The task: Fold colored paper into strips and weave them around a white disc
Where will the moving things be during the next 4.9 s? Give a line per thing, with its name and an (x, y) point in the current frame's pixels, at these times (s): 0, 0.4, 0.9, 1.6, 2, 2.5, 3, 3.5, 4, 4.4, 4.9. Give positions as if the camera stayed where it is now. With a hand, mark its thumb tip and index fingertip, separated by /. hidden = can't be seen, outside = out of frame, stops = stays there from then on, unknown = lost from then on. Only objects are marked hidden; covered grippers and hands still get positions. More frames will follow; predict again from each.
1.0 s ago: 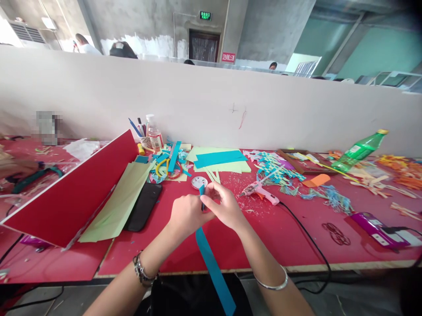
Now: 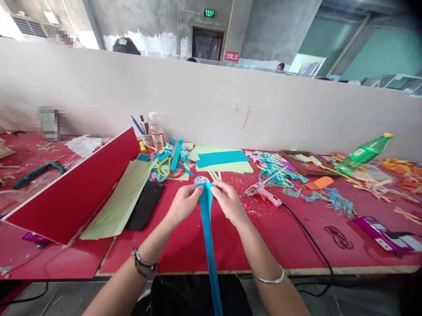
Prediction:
blue paper strip: (209, 241) (208, 242) (209, 241) (203, 238) (201, 232) (207, 224) (207, 223) (212, 218) (211, 215) (210, 215) (206, 214)
left hand: (205, 186)/(203, 198) (207, 182)/(205, 195) (209, 185)/(208, 196) (212, 190)/(210, 203) (213, 193)/(207, 207) (213, 195)/(210, 209) (214, 199)/(207, 213) (213, 199)/(210, 213) (211, 200)/(208, 212) (208, 199)/(201, 214) (204, 199)/(197, 213)
right hand: (211, 187)/(212, 195) (209, 186)/(214, 198) (214, 183)/(214, 194) (215, 189)/(217, 200) (218, 190)/(220, 202) (220, 191)/(222, 203) (222, 194)/(224, 206) (226, 194)/(227, 207) (221, 199)/(226, 212) (219, 201)/(222, 213) (220, 201)/(222, 215)

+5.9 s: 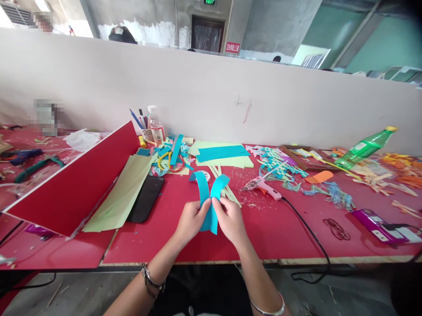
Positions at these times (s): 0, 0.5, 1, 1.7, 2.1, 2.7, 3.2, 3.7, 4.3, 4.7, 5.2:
blue paper strip: (214, 191) (218, 192) (222, 202) (216, 206) (213, 202) (219, 239) (220, 239) (214, 238) (211, 239) stops
blue paper strip: hidden hidden (180, 215) (166, 229) (166, 221) stops
left hand: (211, 200)/(202, 216) (213, 209)/(209, 225) (189, 233)/(190, 259) (167, 253)/(177, 267) outside (207, 239)/(207, 243) (208, 244)/(208, 245) (206, 240)/(202, 244) (201, 238)/(194, 240) (199, 238)/(192, 239) (192, 233)/(187, 235)
right hand: (213, 200)/(220, 212) (216, 200)/(220, 211) (222, 214)/(222, 222) (218, 228)/(220, 235) (226, 228)/(219, 222) (242, 241)/(231, 232) (231, 241)/(227, 243) (220, 240)/(219, 243) (218, 237)/(221, 240) stops

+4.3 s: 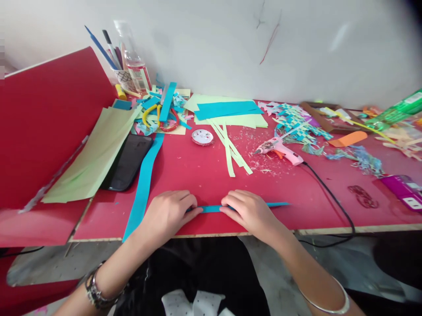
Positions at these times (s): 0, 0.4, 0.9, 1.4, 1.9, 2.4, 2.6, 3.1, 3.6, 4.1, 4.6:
blue paper strip: (212, 209) (211, 209) (211, 208) (221, 207) (218, 207) (218, 208) (222, 208) (224, 207) (224, 205) (218, 206) (218, 204)
left hand: (200, 208)/(191, 211) (197, 208)/(188, 210) (188, 204)/(181, 205) (212, 231)/(219, 211) (214, 251)/(210, 211) (205, 248)/(203, 211) (206, 247)/(204, 210) (205, 243)/(207, 209) (224, 244)/(219, 209) (229, 242)/(232, 208) (224, 240)/(232, 208)
right hand: (222, 207)/(225, 209) (222, 207)/(226, 209) (222, 206)/(226, 210) (222, 206)/(225, 208) (222, 206)/(225, 208) (221, 206)/(224, 209) (216, 207)/(221, 209) (239, 206)/(244, 210) (238, 205)/(244, 208) (240, 204)/(246, 205) (245, 203)/(252, 205)

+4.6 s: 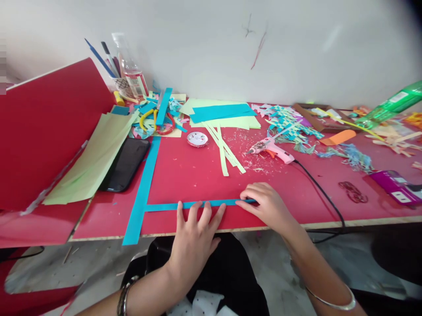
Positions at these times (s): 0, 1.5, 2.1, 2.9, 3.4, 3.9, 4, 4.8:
blue paper strip: (212, 203) (198, 195) (199, 196) (199, 202) (193, 202) (192, 198) (193, 194) (204, 203)
left hand: (219, 237)/(225, 206) (225, 199)/(223, 207) (200, 194)/(195, 199) (191, 200)/(178, 219) (197, 200)/(191, 208) (168, 191)/(161, 200) (153, 189)/(145, 196) (191, 205)/(181, 218)
right hand: (238, 201)/(245, 202) (241, 205)/(237, 206) (218, 192)/(215, 199) (241, 197)/(242, 204) (210, 200)/(212, 204) (229, 195)/(231, 205) (237, 194)/(240, 204) (225, 201)/(218, 202)

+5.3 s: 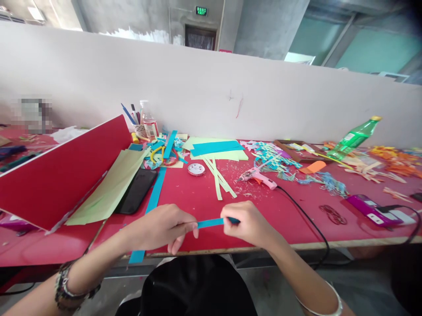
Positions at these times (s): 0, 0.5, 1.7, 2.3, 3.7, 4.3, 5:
blue paper strip: (203, 224) (178, 211) (197, 208) (184, 193) (186, 216) (179, 221) (184, 227)
left hand: (189, 226)/(193, 244) (165, 213)/(154, 228) (152, 204)/(142, 211) (182, 182)/(193, 176) (195, 172)/(194, 180) (194, 173)/(193, 184) (196, 174)/(194, 186)
right hand: (229, 220)/(226, 227) (253, 200)/(247, 199) (245, 206)/(250, 221) (205, 220)/(202, 234) (195, 174)/(196, 183) (194, 175)/(195, 185) (198, 170)/(200, 182)

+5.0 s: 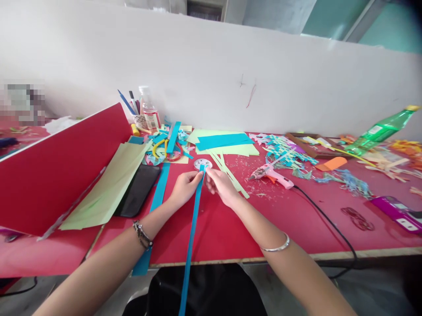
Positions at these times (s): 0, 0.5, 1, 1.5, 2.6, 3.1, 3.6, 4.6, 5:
blue paper strip: (192, 233) (189, 232) (198, 233) (197, 230) (194, 223) (195, 215) (204, 210) (209, 202) (204, 202)

